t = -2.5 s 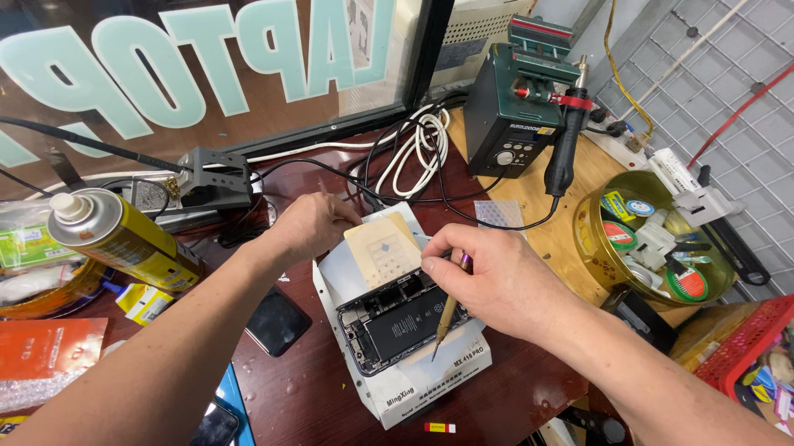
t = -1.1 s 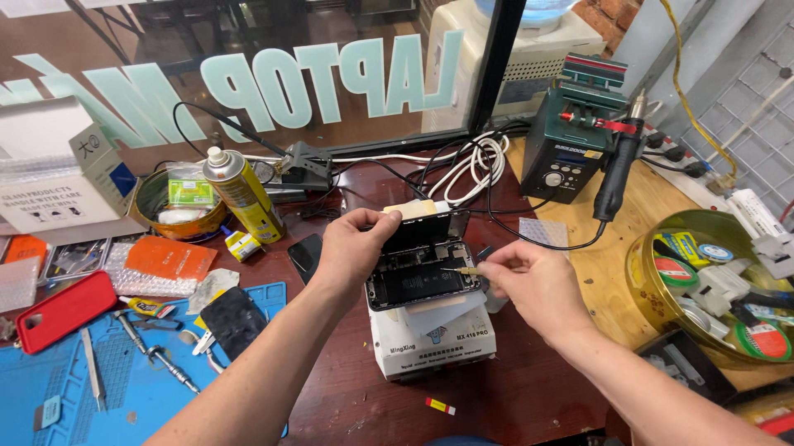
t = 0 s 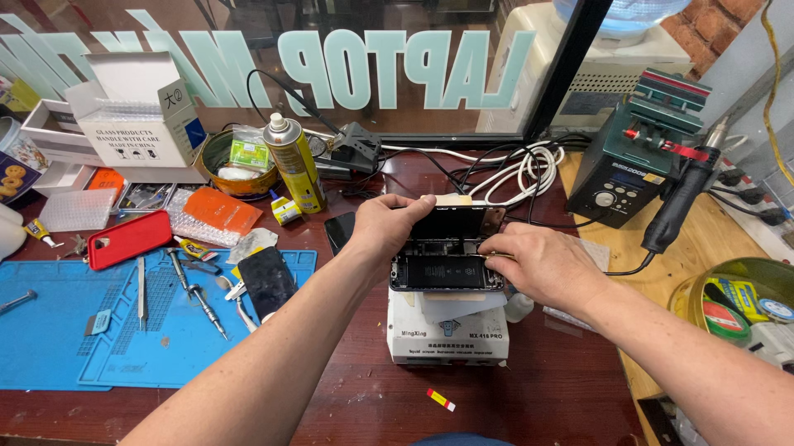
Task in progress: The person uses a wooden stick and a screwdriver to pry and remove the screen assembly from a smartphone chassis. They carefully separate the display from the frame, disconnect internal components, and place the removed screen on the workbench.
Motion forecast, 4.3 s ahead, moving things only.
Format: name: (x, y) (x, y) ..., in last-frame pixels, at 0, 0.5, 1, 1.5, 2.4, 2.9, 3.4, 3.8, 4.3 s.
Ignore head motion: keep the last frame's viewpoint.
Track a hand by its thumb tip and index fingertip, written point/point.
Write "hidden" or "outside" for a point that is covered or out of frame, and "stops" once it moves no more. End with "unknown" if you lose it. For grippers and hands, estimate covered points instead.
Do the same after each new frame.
phone screen assembly: (449, 223) (449, 223) (451, 222) (451, 224) (456, 259) (443, 250) stops
gold screwdriver with purple cap: (489, 255) hidden hidden hidden (522, 268) (440, 274) (513, 247) (552, 251) (531, 229)
left hand: (434, 198)/(426, 214) (434, 197)/(426, 213) (436, 198)/(426, 214) (435, 199)/(426, 215) (436, 279)/(429, 254) (394, 235)/(401, 237) (411, 176)/(409, 179) (443, 198)/(445, 195) (434, 169)/(435, 167)
right hand: (492, 265)/(484, 250) (487, 269)/(470, 247) (489, 270)/(478, 254) (485, 271)/(475, 256) (512, 240)/(490, 227) (428, 247)/(410, 242) (504, 218)/(492, 216) (549, 222)/(536, 220) (527, 205)/(513, 204)

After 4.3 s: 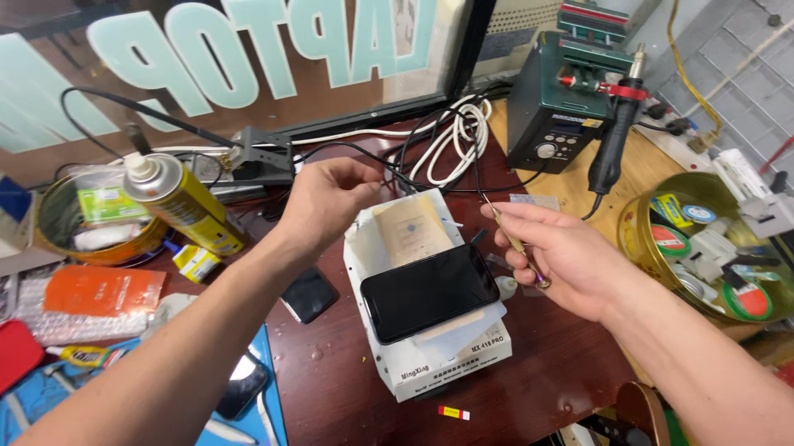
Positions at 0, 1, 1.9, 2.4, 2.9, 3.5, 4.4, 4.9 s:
phone screen assembly: (429, 292) (451, 300) (430, 274) (423, 254) (419, 251) stops
gold screwdriver with purple cap: (516, 243) (581, 270) (575, 249) (511, 283) (486, 305) (467, 281) (459, 277) (461, 274)
left hand: (384, 193)/(383, 187) (439, 348)/(426, 258) (408, 294)/(406, 284) (390, 249)/(399, 248) (381, 240)/(391, 244) stops
right hand: (507, 218)/(486, 215) (566, 246)/(546, 225) (568, 252)/(608, 192) (506, 278)/(521, 274) (498, 328)/(484, 308) (449, 295)/(442, 281) stops

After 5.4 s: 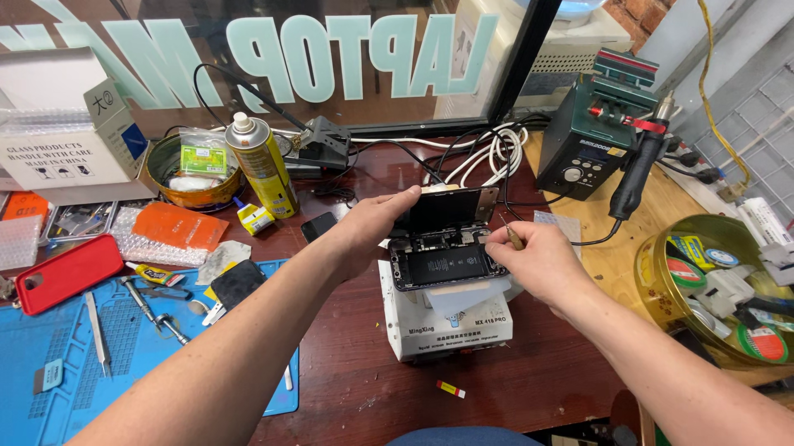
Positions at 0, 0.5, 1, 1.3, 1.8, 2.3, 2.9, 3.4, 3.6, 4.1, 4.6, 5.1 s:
phone screen assembly: (444, 209) (443, 208) (439, 207) (435, 208) (435, 209) (441, 203) (443, 203) (439, 204) (439, 205) (438, 211) (482, 179) (515, 171)
gold screwdriver with purple cap: (515, 239) (468, 226) (462, 218) (444, 218) (454, 213) (449, 234) (449, 230) (458, 235) (492, 220) (503, 182) (556, 216) (562, 230)
left hand: (417, 190)/(428, 205) (415, 186)/(426, 203) (416, 187)/(426, 205) (414, 188)/(426, 201) (418, 187)/(428, 201) (415, 186)/(427, 204) (412, 183)/(424, 206) (410, 182)/(423, 205) (410, 185)/(425, 206) (406, 195)/(420, 207) (388, 241)/(387, 251) (412, 281)/(406, 262)
right hand: (488, 248)/(487, 248) (448, 240)/(454, 237) (453, 241)/(457, 238) (448, 240)/(456, 234) (457, 225)/(460, 229) (444, 247)/(438, 222) (438, 250)/(432, 225) (442, 244)/(439, 217) (476, 226)/(480, 204) (478, 190)/(475, 181) (537, 188)/(537, 189) (559, 199)/(563, 205)

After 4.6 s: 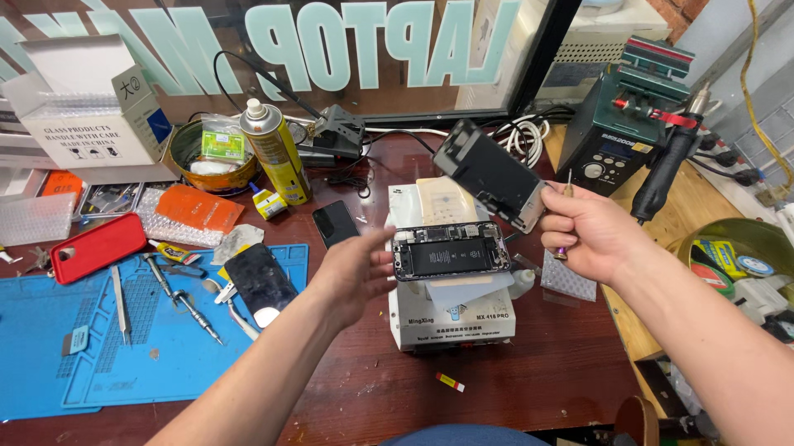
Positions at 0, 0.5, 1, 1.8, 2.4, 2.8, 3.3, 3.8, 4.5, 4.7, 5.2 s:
smartphone chassis with battery: (450, 251) (458, 248) (452, 234) (113, 303) (47, 379) (31, 382) (15, 383) (15, 383) (15, 383) (15, 383) hidden
phone screen assembly: (491, 176) (526, 168) (532, 139) (121, 233) (49, 282) (81, 274) (217, 216) (419, 230) (452, 244) stops
gold screwdriver with purple cap: (566, 217) (572, 232) (583, 217) (213, 261) (135, 299) (156, 302) (277, 278) (542, 249) (527, 265) (523, 267) (477, 207)
left hand: (392, 233)/(392, 244) (414, 275)/(409, 256) (392, 252)/(404, 234) (7, 298)/(34, 283) outside outside (188, 251)/(205, 223) (403, 265)/(414, 231) (437, 272)/(442, 239) (427, 275)/(426, 238) (445, 195)/(451, 191)
right hand: (547, 187)/(548, 188) (572, 200)/(575, 206) (576, 178)/(578, 187) (187, 234)/(194, 240) (106, 278)/(120, 273) (133, 278)/(146, 277) (263, 241)/(268, 242) (508, 239)/(508, 243) (499, 255)/(500, 258) (494, 261)/(494, 264) (486, 221)/(475, 204)

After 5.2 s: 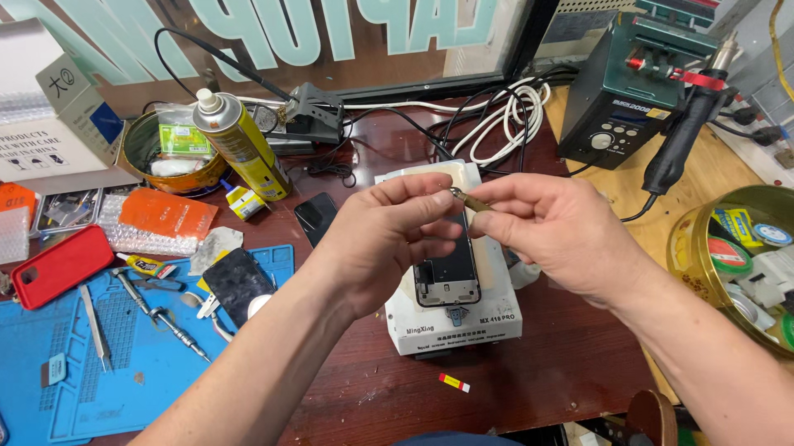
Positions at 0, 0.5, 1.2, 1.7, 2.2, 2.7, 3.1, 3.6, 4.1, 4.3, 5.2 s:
gold screwdriver with purple cap: (478, 206) (490, 167) (503, 192) (497, 167) (489, 163) (486, 162) (471, 167) (471, 167) (401, 190) (330, 299) (332, 305)
left hand: (439, 198)/(445, 190) (426, 194)/(437, 194) (450, 212)/(458, 223) (464, 250)/(448, 193) (462, 245)/(441, 191) (459, 243)/(440, 196) (456, 240)/(438, 197) (458, 241)/(444, 196) (385, 223)/(383, 215) (336, 322)/(324, 320) (146, 297)/(145, 301)
right hand: (489, 223)/(474, 200) (528, 151)/(525, 132) (500, 187)/(510, 164) (492, 168)/(495, 137) (485, 161)/(490, 133) (481, 160)/(483, 134) (455, 163)/(476, 154) (460, 155)/(463, 141) (383, 188)/(384, 152) (384, 193)/(374, 165) (319, 230)/(315, 222)

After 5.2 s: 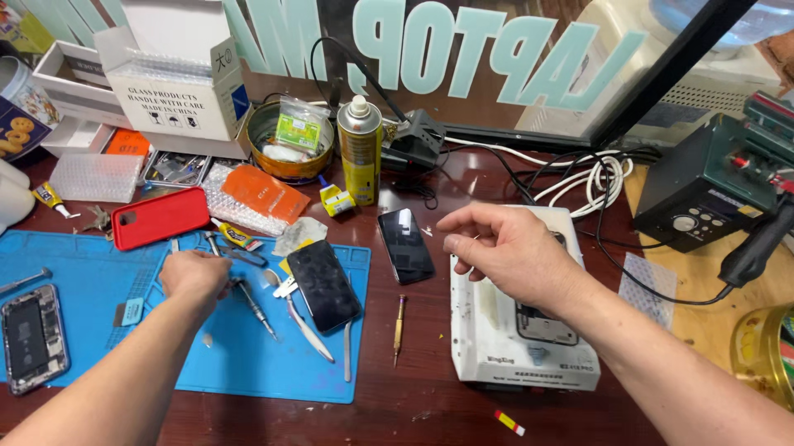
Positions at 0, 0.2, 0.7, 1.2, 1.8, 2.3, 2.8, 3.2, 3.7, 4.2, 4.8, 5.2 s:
silver precision screwdriver: (215, 247) (218, 254) (257, 190) (603, 193) (612, 211) (615, 209) (606, 210) (588, 213) (595, 203) (590, 207) (613, 197) (628, 198)
left hand: (226, 263)/(224, 266) (235, 263)/(216, 279) (251, 197)/(264, 201) (513, 221)/(514, 219) (562, 294)/(549, 236) (557, 289)/(544, 238) (556, 289)/(542, 241) (554, 291)/(540, 243) (551, 291)/(544, 239) (551, 288)/(542, 241) (542, 222)/(541, 217) (530, 223)/(534, 217)
right hand: (446, 242)/(437, 234) (395, 235)/(389, 226) (363, 213)/(360, 205) (617, 175)/(624, 155) (603, 209)/(606, 188) (605, 206)/(607, 189) (602, 212)/(594, 193) (578, 210)/(584, 193) (577, 204)/(570, 191) (578, 204)/(571, 187) (604, 196)/(608, 171) (622, 189)/(627, 172)

